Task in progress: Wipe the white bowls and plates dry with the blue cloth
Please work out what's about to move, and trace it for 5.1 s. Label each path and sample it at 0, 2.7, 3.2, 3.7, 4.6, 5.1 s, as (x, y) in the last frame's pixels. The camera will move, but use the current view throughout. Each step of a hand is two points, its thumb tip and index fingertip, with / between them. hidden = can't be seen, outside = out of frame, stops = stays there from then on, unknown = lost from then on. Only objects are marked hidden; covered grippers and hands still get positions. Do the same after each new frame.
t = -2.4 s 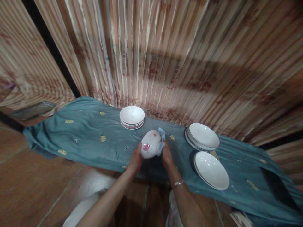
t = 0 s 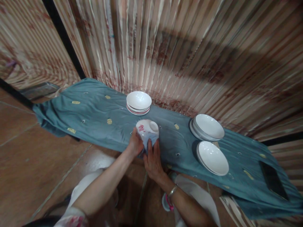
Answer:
white bowl with red pattern: (147, 130) (157, 133) (152, 131) (148, 133) (147, 132) (149, 131)
light blue cloth: (150, 140) (167, 123) (163, 133) (161, 132) (152, 138) (143, 137)
left hand: (137, 126)/(146, 123) (148, 129)/(154, 131) (143, 126)/(149, 124) (138, 129)/(145, 126) (137, 128)/(146, 125) (137, 128)/(147, 128)
right hand: (145, 154)/(149, 140) (170, 126)/(165, 124) (163, 130)/(160, 128) (162, 133)/(158, 130) (149, 150)/(150, 137) (147, 148)/(141, 138)

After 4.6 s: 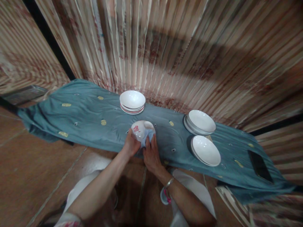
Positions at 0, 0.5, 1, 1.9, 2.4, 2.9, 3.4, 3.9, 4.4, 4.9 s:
white bowl with red pattern: (143, 131) (144, 130) (147, 127) (145, 130) (146, 131) (146, 131) (148, 131) (149, 131) (154, 132) (152, 131)
light blue cloth: (148, 136) (138, 136) (143, 130) (154, 131) (155, 131) (153, 134) (157, 133) (156, 131) (164, 133) (157, 142)
left hand: (132, 127)/(141, 124) (132, 128)/(142, 127) (135, 127)/(145, 124) (136, 126)/(144, 122) (138, 127)/(145, 124) (139, 127)/(146, 125) (140, 127)/(146, 123) (142, 127)/(148, 124) (148, 129)/(152, 129) (146, 126)/(150, 125)
right hand: (145, 148)/(146, 135) (143, 146)/(137, 137) (148, 137)/(145, 127) (154, 137)/(156, 127) (155, 135)/(155, 128) (154, 139)/(151, 131) (158, 137)/(156, 130) (157, 142)/(154, 132) (165, 133)/(162, 126) (157, 139)/(154, 137)

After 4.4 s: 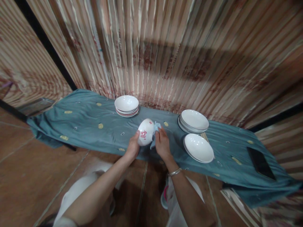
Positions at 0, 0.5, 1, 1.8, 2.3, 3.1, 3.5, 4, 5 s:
white bowl with red pattern: (146, 132) (144, 132) (147, 130) (148, 140) (149, 141) (155, 139) (155, 138) (157, 139) (157, 141)
light blue cloth: (156, 133) (151, 142) (150, 156) (156, 139) (152, 142) (145, 137) (152, 147) (157, 142) (153, 129)
left hand: (140, 129)/(145, 129) (137, 127)/(142, 126) (146, 140)/(149, 138) (144, 151)/(151, 144) (147, 153)/(143, 140) (148, 146)/(145, 137) (150, 144)/(146, 135) (152, 143)/(148, 133) (153, 143)/(148, 133)
right hand: (157, 132)/(155, 127) (149, 140)/(148, 138) (148, 150)/(149, 151) (160, 135)/(160, 126) (158, 140)/(154, 140) (146, 138)/(143, 134) (150, 147)/(149, 148) (161, 144)/(157, 141) (155, 130)/(152, 125)

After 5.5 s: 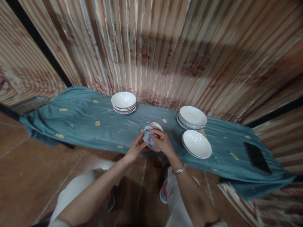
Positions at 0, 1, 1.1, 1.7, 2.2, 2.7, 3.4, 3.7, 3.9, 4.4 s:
light blue cloth: (148, 135) (154, 144) (156, 141) (159, 130) (152, 126) (146, 135) (151, 147) (156, 142) (159, 138) (148, 130)
right hand: (149, 135)/(146, 132) (156, 148)/(151, 147) (159, 146)/(153, 144) (163, 131)/(160, 126) (153, 126)/(151, 122) (147, 136)/(144, 135) (152, 148)/(149, 148) (157, 146)/(152, 148) (159, 141)/(154, 142) (150, 132)/(147, 128)

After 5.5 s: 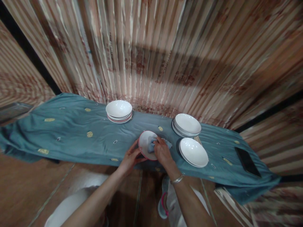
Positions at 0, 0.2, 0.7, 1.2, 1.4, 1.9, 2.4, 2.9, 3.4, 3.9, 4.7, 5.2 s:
white bowl with red pattern: (148, 144) (149, 145) (149, 147) (151, 147) (151, 147) (151, 146) (151, 145) (152, 144) (154, 148) (153, 151) (151, 151) (153, 148)
light blue cloth: (154, 144) (153, 142) (146, 135) (153, 136) (155, 141) (158, 150) (154, 157) (144, 157) (144, 147) (149, 140) (148, 133) (159, 139)
left hand: (143, 147)/(140, 139) (143, 148)/(140, 139) (145, 149)/(142, 139) (146, 151)/(143, 139) (145, 150)/(142, 140) (145, 149)/(141, 139) (144, 148)/(141, 139) (140, 144)/(144, 140) (150, 157)/(149, 145) (152, 161)/(148, 143) (151, 161)/(146, 141) (151, 160)/(145, 140)
right hand: (157, 145)/(152, 145) (156, 142)/(152, 138) (148, 139)/(144, 131) (156, 136)/(153, 131) (158, 138)/(156, 134) (162, 149)/(162, 149) (156, 158)/(156, 157) (144, 157)/(143, 155) (145, 143)/(151, 151) (153, 133)/(153, 139) (152, 138)/(148, 132) (163, 141)/(163, 139)

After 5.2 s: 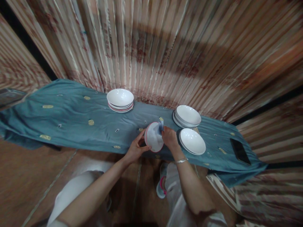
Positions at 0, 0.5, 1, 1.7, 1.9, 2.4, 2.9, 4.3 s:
white bowl with red pattern: (154, 137) (154, 136) (155, 134) (153, 134) (153, 133) (154, 133) (153, 133) (152, 127)
light blue cloth: (160, 129) (159, 138) (149, 139) (153, 134) (152, 138) (146, 133) (150, 128) (167, 149)
left hand: (152, 147)/(147, 129) (151, 145)/(145, 128) (151, 144)/(146, 128) (151, 143)/(145, 128) (151, 143)/(145, 128) (150, 141)/(144, 127) (151, 142)/(144, 128) (147, 133)/(143, 125)
right hand: (163, 131)/(163, 129) (164, 142)/(161, 144) (153, 145)/(147, 145) (156, 139)/(153, 136) (156, 143)/(151, 142) (148, 139)/(142, 138) (151, 136)/(148, 127) (170, 139)/(170, 148)

